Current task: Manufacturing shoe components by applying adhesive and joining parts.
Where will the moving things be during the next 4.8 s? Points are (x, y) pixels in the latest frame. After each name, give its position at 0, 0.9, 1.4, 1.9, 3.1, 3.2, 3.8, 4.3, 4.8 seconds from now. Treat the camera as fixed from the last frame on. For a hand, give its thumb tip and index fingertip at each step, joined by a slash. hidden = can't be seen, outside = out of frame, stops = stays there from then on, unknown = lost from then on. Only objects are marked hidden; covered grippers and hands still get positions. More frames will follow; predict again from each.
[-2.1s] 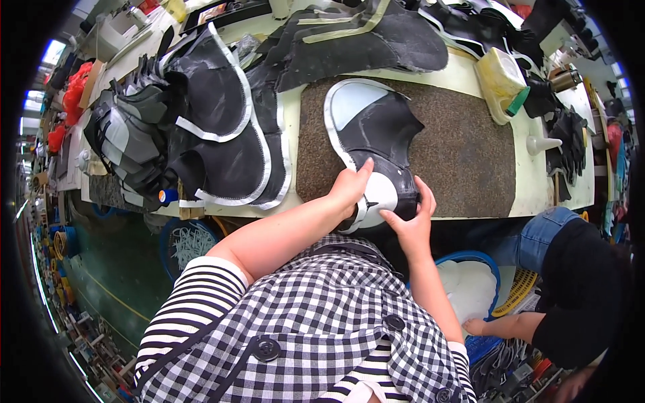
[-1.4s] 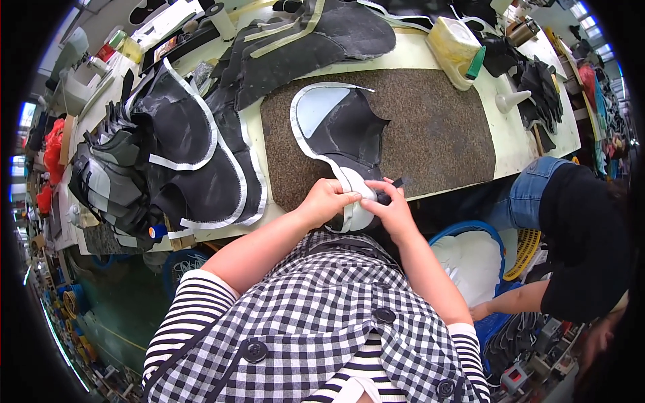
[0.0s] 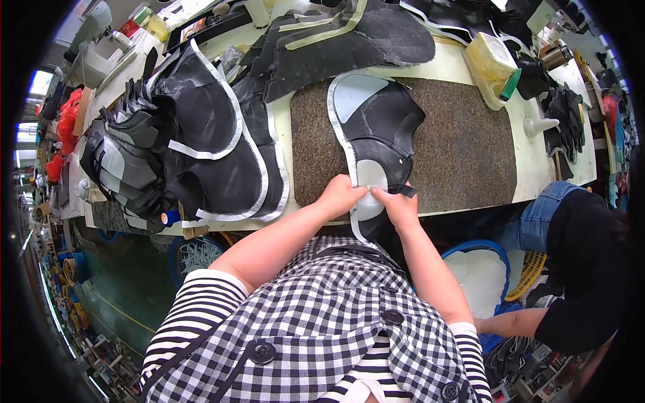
black shoe upper with white trim: (381, 168) (386, 162) (392, 159) (402, 131) (341, 171) (337, 169) (332, 165) stops
left hand: (365, 189)/(367, 189) (373, 181)/(375, 177) (374, 208)/(362, 210) (364, 182)/(359, 164) (321, 137)/(319, 132) (316, 134)/(320, 124) (322, 137)/(325, 127) (320, 136)/(324, 133) (319, 134)/(322, 135)
right hand: (373, 189)/(381, 176) (385, 195)/(390, 188) (392, 191)/(395, 186) (369, 230)/(371, 180) (337, 149)/(343, 144) (335, 148)/(340, 145) (331, 146)/(336, 143) (328, 152)/(341, 141) (328, 154)/(344, 137)

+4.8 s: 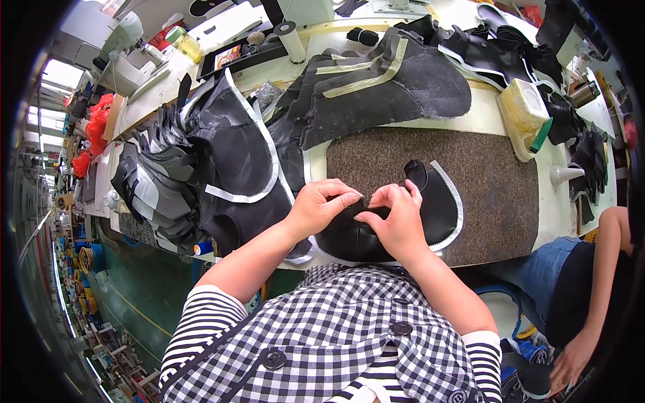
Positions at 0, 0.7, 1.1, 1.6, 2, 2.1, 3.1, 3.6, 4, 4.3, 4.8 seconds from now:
black shoe upper with white trim: (363, 232) (369, 235) (385, 233) (381, 229) (467, 161) (446, 176) (410, 218) (414, 219) (459, 168) (433, 203) (376, 218)
left hand: (355, 197)/(357, 196) (369, 221)/(365, 211) (382, 226)/(378, 213) (373, 222)/(373, 204) (372, 180)/(405, 210) (370, 181)/(411, 209) (381, 231)/(387, 228) (385, 238)/(390, 232) (387, 176)/(419, 178) (403, 207)/(419, 202) (356, 272)/(362, 260)
right hand: (362, 216)/(378, 202) (376, 220)/(381, 210) (390, 226)/(399, 215) (391, 236)/(398, 228) (477, 227)/(481, 229) (455, 247)/(452, 252) (429, 260)/(421, 262) (427, 265)/(421, 266) (487, 234)/(494, 221) (482, 219)/(484, 204) (407, 288)/(409, 282)

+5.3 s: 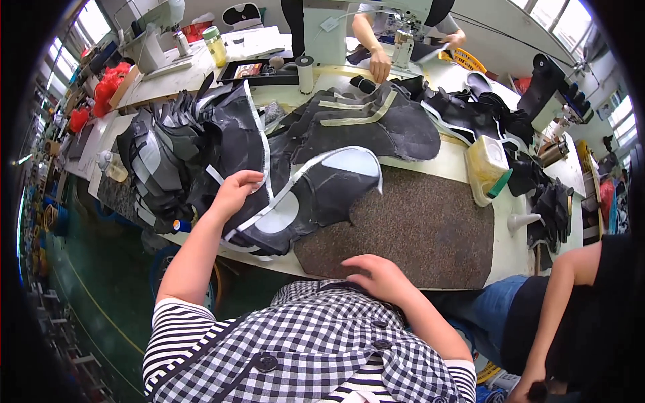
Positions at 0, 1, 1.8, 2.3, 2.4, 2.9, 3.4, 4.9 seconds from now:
dark lining piece with beige tape: (375, 129) (401, 120) (416, 215) (416, 215) (415, 215) (413, 226) (409, 218) (419, 220)
green glue brush: (499, 183) (499, 183) (499, 183) (499, 183) (499, 183) (499, 183) (499, 183) (504, 196)
left hand: (256, 189)/(266, 177) (375, 219)/(379, 207) (412, 221)/(419, 195) (407, 208)/(417, 186) (404, 186)/(422, 169) (433, 186)/(433, 179) (416, 213)/(429, 191) (416, 226)/(436, 197)
right hand: (353, 279)/(349, 266) (424, 181)/(422, 166) (396, 244)/(421, 226) (428, 237)/(446, 223) (429, 231)/(445, 216) (427, 251)/(425, 254) (402, 265)/(409, 253) (503, 194)/(510, 193)

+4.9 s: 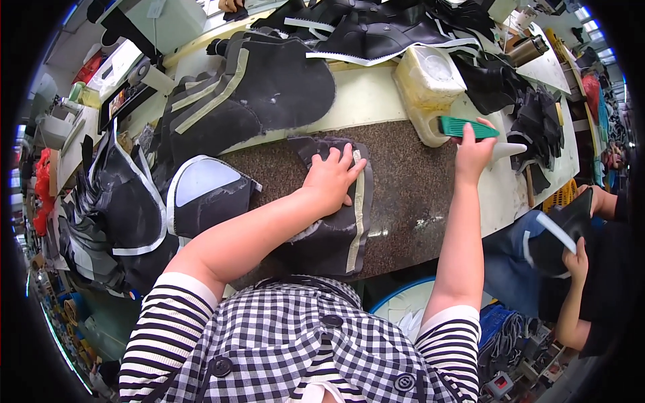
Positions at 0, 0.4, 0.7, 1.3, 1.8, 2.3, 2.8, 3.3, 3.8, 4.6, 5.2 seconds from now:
dark lining piece with beige tape: (333, 214) (333, 214) (333, 212) (333, 213) (333, 212) (335, 212) (331, 217) (332, 219) (331, 223) (328, 232) (328, 216)
green glue brush: (467, 128) (462, 142) (460, 148) (379, 165) (376, 164) (377, 169) (382, 211) (385, 250) (368, 271) (366, 282) (409, 287)
left hand: (345, 202)/(362, 155) (346, 200)/(353, 151) (348, 200)/(352, 149) (348, 202)/(346, 149) (348, 202)/(347, 151) (350, 201)/(349, 159) (348, 199)/(347, 150) (347, 196)/(346, 142) (350, 193)/(351, 142) (323, 232)/(346, 223) (321, 175)/(311, 167)
right hand: (465, 125)/(476, 120) (467, 140)/(473, 136) (466, 144)/(472, 141) (384, 162)/(389, 154) (382, 159)/(386, 147) (382, 169)/(383, 159) (387, 207)/(389, 199) (382, 244)/(387, 236) (369, 267)/(373, 264) (370, 280)/(369, 277) (417, 280)/(421, 272)

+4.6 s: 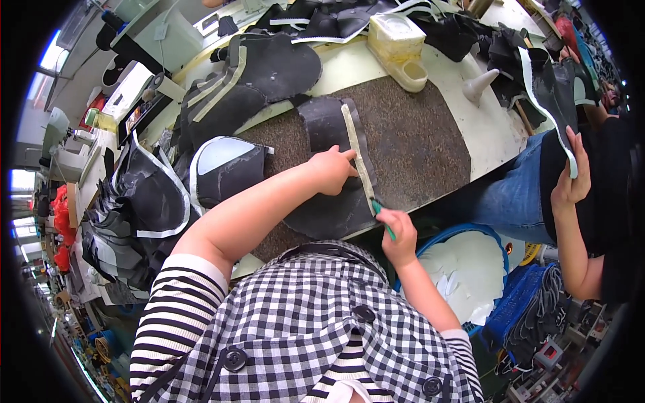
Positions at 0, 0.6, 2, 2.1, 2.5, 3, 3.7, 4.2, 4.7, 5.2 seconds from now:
black shoe upper with white trim: (224, 176) (224, 176) (224, 176) (224, 176) (224, 176) (224, 176) (224, 176) (230, 228) (209, 227) (200, 209)
dark lining piece with beige tape: (338, 176) (337, 170) (333, 181) (333, 181) (350, 180) (365, 207) (319, 169) (310, 162) stops
green glue brush: (383, 218) (428, 219) (429, 176) (429, 180) (474, 141) (439, 76) (443, 87) (451, 99) (439, 89) (441, 85)
left hand: (335, 184)/(355, 176) (325, 138)/(315, 135) (413, 263)/(415, 219) (416, 267)/(414, 212) (370, 237)/(377, 211) (344, 239)/(353, 213) (325, 214)/(311, 200) (226, 189)/(221, 179) (195, 205)/(183, 193) (290, 123)/(287, 114)
right hand: (388, 220)/(385, 213) (435, 212)/(437, 206) (448, 188)/(442, 172) (451, 189)/(445, 173) (493, 148)/(491, 135) (441, 73)/(442, 66) (449, 80)/(451, 77) (459, 97)/(459, 94) (447, 87)/(448, 83) (451, 88)/(450, 85)

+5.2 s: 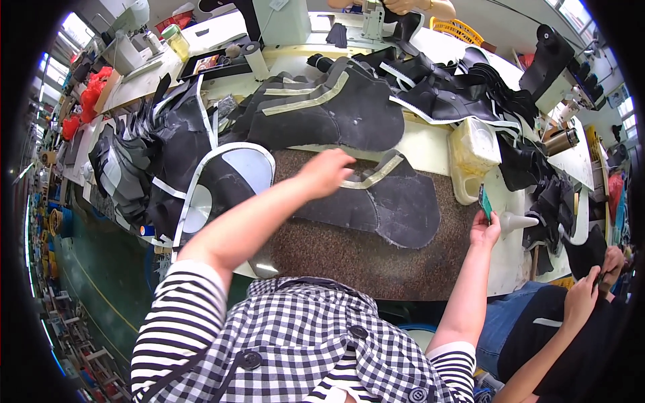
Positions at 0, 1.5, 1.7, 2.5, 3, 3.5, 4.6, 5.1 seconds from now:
dark lining piece with beige tape: (363, 199) (362, 228) (361, 229) (361, 232) (365, 236) (366, 226) (375, 221) (371, 225)
green glue brush: (486, 204) (473, 213) (430, 208) (413, 256) (411, 253) (450, 239) (424, 211) (362, 287)
left hand: (348, 172)/(349, 161) (365, 236)/(395, 215) (364, 235)/(395, 206) (363, 235)/(390, 204) (369, 239)/(385, 205) (372, 227)/(370, 191) (356, 240)/(393, 200) (356, 236)/(394, 200)
right hand: (492, 212)/(493, 208) (482, 212)/(485, 205) (433, 205)/(437, 195) (415, 256)/(416, 254) (417, 252)/(423, 249) (452, 235)/(457, 232) (426, 209)/(431, 204) (363, 285)/(367, 284)

